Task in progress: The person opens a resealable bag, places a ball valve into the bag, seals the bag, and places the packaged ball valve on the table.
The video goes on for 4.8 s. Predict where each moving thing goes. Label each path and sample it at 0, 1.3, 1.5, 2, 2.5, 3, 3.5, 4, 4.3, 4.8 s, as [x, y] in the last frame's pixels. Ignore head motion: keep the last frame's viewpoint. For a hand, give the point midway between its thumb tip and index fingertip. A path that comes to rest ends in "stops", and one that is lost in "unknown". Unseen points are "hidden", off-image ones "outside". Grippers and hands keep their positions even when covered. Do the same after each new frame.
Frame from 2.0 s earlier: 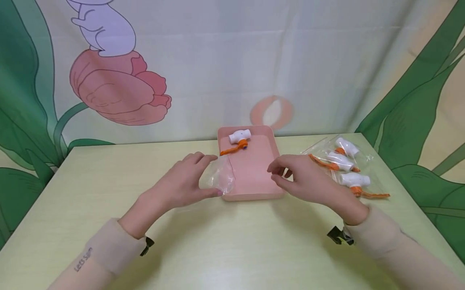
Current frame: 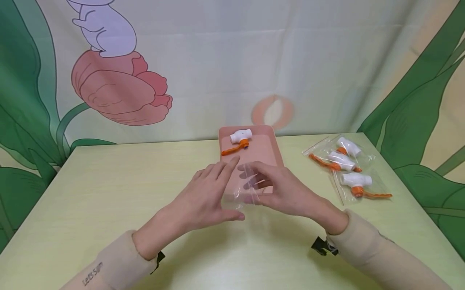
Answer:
clear resealable plastic bag: [236, 189] [238, 188] [238, 188] [237, 187] [236, 190] [237, 195] [238, 195] [237, 199] stops
left hand: [235, 182] [232, 183] [233, 183] [230, 182] [228, 185] [231, 188] [231, 188] [230, 191] stops
right hand: [237, 182] [240, 182] [240, 183] [248, 170] [247, 152] [245, 149] [241, 143] [238, 142] [238, 141] [239, 146]

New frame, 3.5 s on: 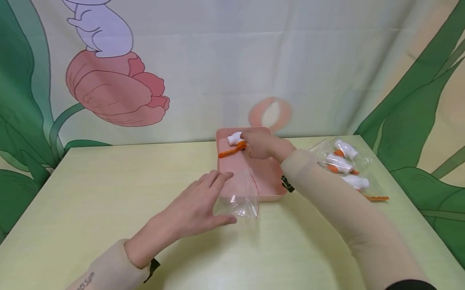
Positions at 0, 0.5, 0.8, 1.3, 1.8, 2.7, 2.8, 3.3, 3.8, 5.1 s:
clear resealable plastic bag: [235, 198] [235, 201] [235, 202] [234, 203] [234, 204] [234, 204] [234, 204] [233, 201] [230, 194] [222, 185]
white ball valve with orange handle: [238, 142] [238, 142] [239, 143] [240, 149] [241, 153] [245, 148] [246, 146] [251, 142] [265, 142] [268, 165]
left hand: [229, 191] [228, 194] [228, 195] [227, 196] [227, 197] [227, 197] [227, 197] [227, 193] [222, 188] [216, 180]
right hand: [239, 145] [235, 143] [236, 143] [236, 148] [236, 151] [240, 149] [241, 148] [245, 144] [256, 143] [259, 165]

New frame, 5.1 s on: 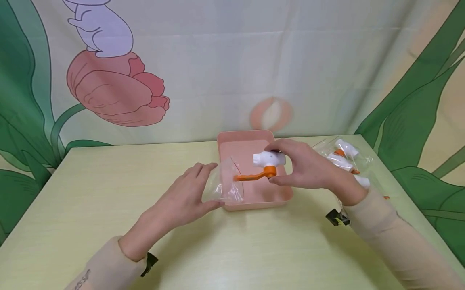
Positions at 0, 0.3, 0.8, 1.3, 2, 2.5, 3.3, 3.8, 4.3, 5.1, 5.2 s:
clear resealable plastic bag: [222, 184] [223, 185] [226, 187] [228, 189] [229, 192] [230, 193] [233, 193] [234, 192] [232, 195] stops
white ball valve with orange handle: [267, 164] [262, 169] [255, 172] [249, 177] [242, 180] [238, 183] [238, 183] [237, 182] [234, 187] stops
left hand: [216, 180] [218, 182] [220, 182] [223, 183] [228, 184] [228, 187] [227, 185] [228, 183] [236, 187] [233, 182] [233, 182]
right hand: [259, 165] [254, 168] [248, 172] [244, 176] [241, 176] [238, 180] [244, 175] [241, 173] stops

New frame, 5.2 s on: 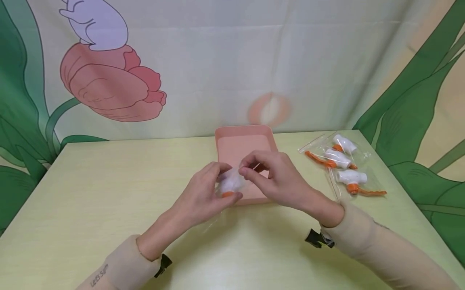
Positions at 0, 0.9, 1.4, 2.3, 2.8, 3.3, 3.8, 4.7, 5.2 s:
clear resealable plastic bag: [229, 194] [237, 206] [240, 204] [244, 190] [243, 181] [240, 177] [241, 176] [244, 173] [249, 176]
white ball valve with orange handle: [230, 186] [242, 196] [243, 195] [246, 186] [244, 180] [240, 179] [238, 179] [247, 174] [247, 179]
left hand: [230, 179] [234, 167] [235, 163] [228, 158] [227, 154] [226, 153] [225, 152] [221, 149] [229, 156]
right hand: [235, 170] [242, 169] [244, 171] [250, 168] [256, 163] [256, 161] [254, 160] [258, 156] [258, 154]

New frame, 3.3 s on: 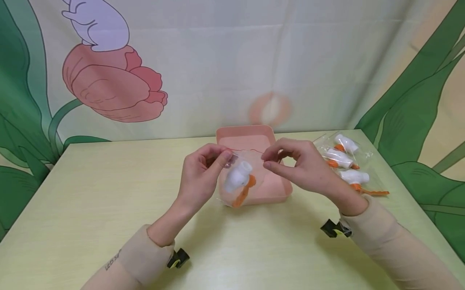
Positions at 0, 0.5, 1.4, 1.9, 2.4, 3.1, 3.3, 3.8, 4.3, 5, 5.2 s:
clear resealable plastic bag: [241, 178] [242, 177] [245, 174] [250, 177] [250, 177] [250, 176] [250, 176] [251, 175] [254, 175] [252, 180] [250, 180]
white ball valve with orange handle: [240, 180] [239, 179] [248, 175] [248, 179] [245, 180] [244, 182] [244, 182] [246, 182] [252, 182] [247, 187] [246, 186]
left hand: [227, 154] [226, 153] [222, 150] [229, 157] [226, 157] [228, 153] [230, 153] [230, 154] [238, 159] stops
right hand: [257, 162] [255, 160] [259, 157] [259, 154] [262, 152] [259, 152] [253, 155] [253, 155] [253, 155] [252, 159] [248, 164]

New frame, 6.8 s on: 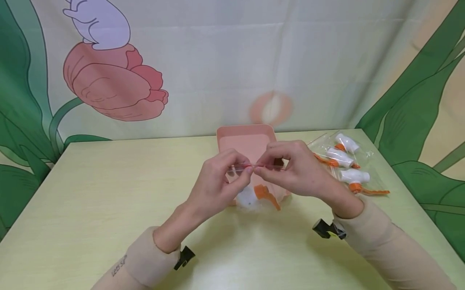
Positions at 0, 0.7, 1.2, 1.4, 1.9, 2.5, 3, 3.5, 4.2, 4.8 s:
clear resealable plastic bag: [256, 188] [253, 187] [251, 191] [251, 191] [251, 190] [252, 188] [252, 186] [251, 179] [246, 170] [240, 164]
white ball valve with orange handle: [251, 194] [249, 192] [248, 196] [247, 196] [248, 195] [247, 193] [246, 190] [243, 187] [236, 183] [238, 177]
left hand: [243, 167] [239, 167] [234, 174] [232, 175] [228, 172] [227, 171] [225, 167] [226, 161] [221, 152] [225, 150]
right hand: [249, 170] [253, 167] [256, 171] [257, 172] [261, 169] [264, 168] [266, 166] [267, 156] [259, 163] [235, 172]

